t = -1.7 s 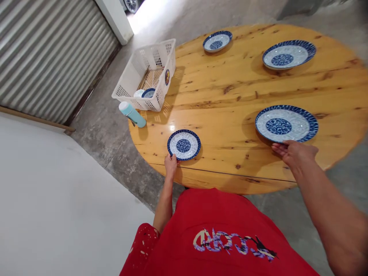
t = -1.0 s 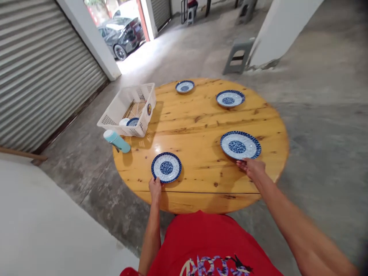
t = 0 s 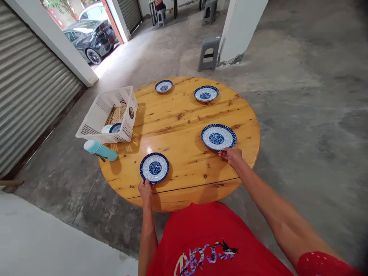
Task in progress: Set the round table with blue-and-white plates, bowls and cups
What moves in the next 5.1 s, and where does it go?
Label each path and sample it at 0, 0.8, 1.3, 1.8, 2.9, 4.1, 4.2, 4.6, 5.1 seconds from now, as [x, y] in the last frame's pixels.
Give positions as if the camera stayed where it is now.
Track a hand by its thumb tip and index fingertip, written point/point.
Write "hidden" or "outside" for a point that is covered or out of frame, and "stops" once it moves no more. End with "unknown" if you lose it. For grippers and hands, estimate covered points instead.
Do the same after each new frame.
left hand: [148, 179]/[149, 181] [147, 179]/[150, 184] [144, 183]/[148, 187] [153, 189]/[155, 187] unknown
right hand: [221, 149]/[224, 148] [227, 153]/[225, 153] [231, 155]/[228, 157] [243, 153]/[242, 153] [234, 145]/[236, 146] [233, 136]/[239, 139] [236, 129]/[241, 132] [228, 94]/[229, 95] [215, 95]/[217, 96]

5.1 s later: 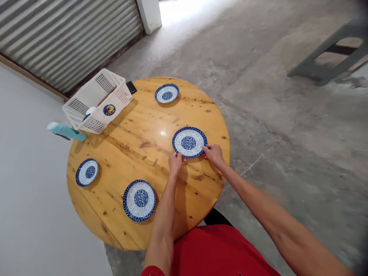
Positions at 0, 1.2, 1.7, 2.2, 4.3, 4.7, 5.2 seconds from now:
left hand: [181, 153]/[184, 156] [199, 199]/[203, 204] [186, 159]/[187, 161] [192, 159]/[191, 159] [230, 79]/[229, 83] [206, 77]/[207, 78] [183, 71]/[184, 73]
right hand: [201, 148]/[202, 152] [249, 202]/[248, 201] [305, 191]/[300, 191] [318, 158]/[313, 161] [255, 70]/[253, 79] [221, 63]/[220, 72] [193, 64]/[196, 72]

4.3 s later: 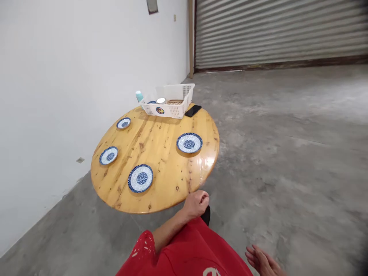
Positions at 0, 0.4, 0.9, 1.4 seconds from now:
left hand: [209, 198]/[210, 200] [214, 171]/[216, 173] [217, 145]/[219, 147] [208, 132]/[208, 133]
right hand: [254, 244]/[251, 246] [257, 190]/[256, 194] [237, 152]/[238, 160] [232, 130]/[233, 136]

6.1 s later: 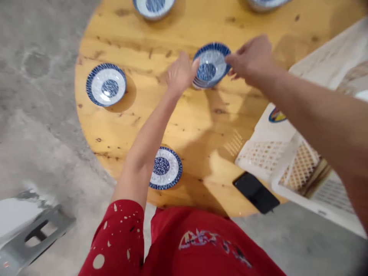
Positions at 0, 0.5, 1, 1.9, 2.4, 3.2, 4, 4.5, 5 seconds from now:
blue-and-white bowl: [211, 64] [214, 57] [188, 81] [161, 169] stops
left hand: [196, 63]/[190, 67] [193, 58]/[192, 62] [155, 87]/[157, 95] [146, 170]/[147, 174] [137, 166]/[138, 173] [138, 162]/[139, 167] [101, 207]/[104, 208] [53, 189]/[58, 192] [47, 128]/[54, 133]

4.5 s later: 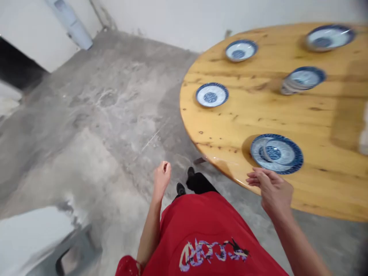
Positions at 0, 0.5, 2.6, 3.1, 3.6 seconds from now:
blue-and-white bowl: [305, 78] [305, 78] [301, 53] [216, 92] [214, 93]
left hand: [170, 165]/[171, 169] [179, 112]/[178, 117] [278, 53]/[276, 45] [214, 85]/[212, 86] [213, 86]/[210, 89]
right hand: [252, 171]/[254, 170] [225, 116]/[221, 124] [281, 70]/[278, 67] [216, 92]/[213, 99] [215, 92]/[211, 100]

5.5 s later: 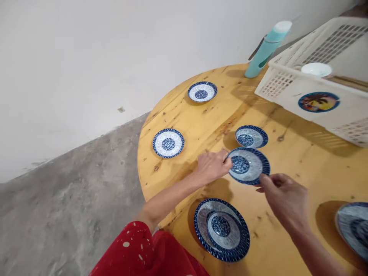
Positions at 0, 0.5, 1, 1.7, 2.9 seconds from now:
blue-and-white bowl: [248, 166] [184, 173] [165, 141] [165, 140] [166, 138]
left hand: [227, 159]/[225, 163] [174, 169]/[173, 176] [161, 138]/[161, 143] [162, 138]/[165, 140] [161, 135]/[159, 139]
right hand: [258, 176]/[259, 183] [199, 178]/[204, 186] [178, 150]/[177, 153] [178, 151]/[177, 152] [177, 147]/[174, 153]

